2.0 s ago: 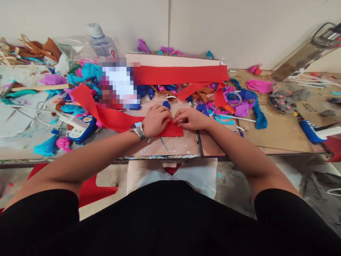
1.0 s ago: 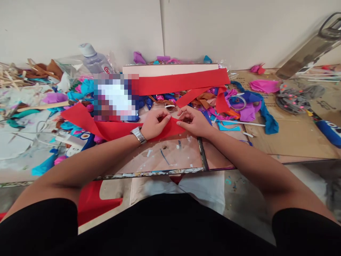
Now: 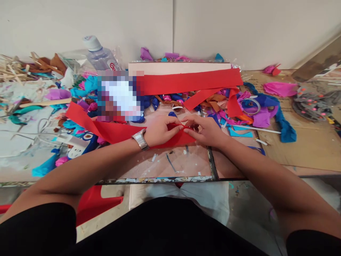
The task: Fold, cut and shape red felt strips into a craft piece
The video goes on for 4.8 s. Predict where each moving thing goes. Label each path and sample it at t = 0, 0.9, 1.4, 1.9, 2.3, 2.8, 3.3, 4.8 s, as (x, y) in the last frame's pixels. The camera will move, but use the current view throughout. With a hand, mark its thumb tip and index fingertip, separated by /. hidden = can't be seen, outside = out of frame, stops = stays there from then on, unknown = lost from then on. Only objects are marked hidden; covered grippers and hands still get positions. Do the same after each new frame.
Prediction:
left hand: (182, 126)/(182, 128) (187, 115)/(187, 117) (188, 116)/(188, 118) (185, 110)/(184, 114) (187, 114)/(185, 118) stops
right hand: (184, 131)/(179, 122) (191, 122)/(187, 112) (191, 121)/(187, 115) (191, 116)/(190, 112) (189, 120)/(189, 113) (193, 119)/(189, 114) stops

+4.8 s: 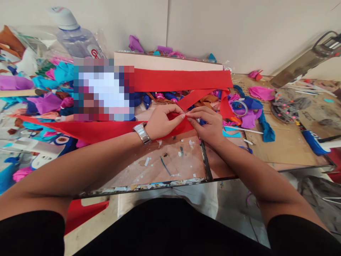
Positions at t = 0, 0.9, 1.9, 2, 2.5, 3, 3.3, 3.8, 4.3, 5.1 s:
right hand: (188, 118)/(185, 117) (188, 119)/(185, 118) (188, 118)/(187, 117) (187, 118)/(186, 117) (188, 118)/(186, 117) (188, 118)/(187, 119) (187, 118)/(188, 120) (186, 117)/(186, 118) (188, 118)/(186, 118) (185, 114)/(187, 110)

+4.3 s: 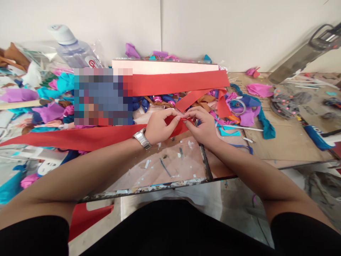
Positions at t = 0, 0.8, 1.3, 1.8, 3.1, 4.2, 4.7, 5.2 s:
left hand: (180, 117)/(182, 119) (178, 119)/(179, 119) (188, 84)/(186, 92) (184, 112)/(181, 115) (181, 120)/(183, 120) (181, 119)/(182, 120) (181, 118)/(180, 120) (177, 115)/(177, 117)
right hand: (185, 119)/(183, 119) (181, 116)/(183, 112) (125, 133)/(134, 127) (162, 113)/(160, 106) (180, 123)/(182, 120) (182, 119)/(184, 121) (184, 119)/(184, 120) (186, 117)/(187, 117)

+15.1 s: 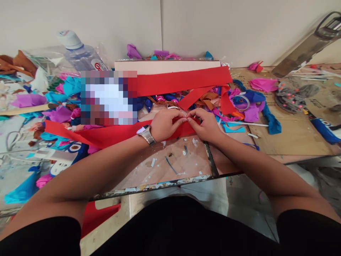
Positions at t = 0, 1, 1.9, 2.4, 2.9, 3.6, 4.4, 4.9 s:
left hand: (187, 119)/(184, 120) (181, 119)/(182, 122) (180, 119)/(181, 121) (184, 119)/(183, 123) (181, 122)/(180, 125) (180, 123)/(176, 129) stops

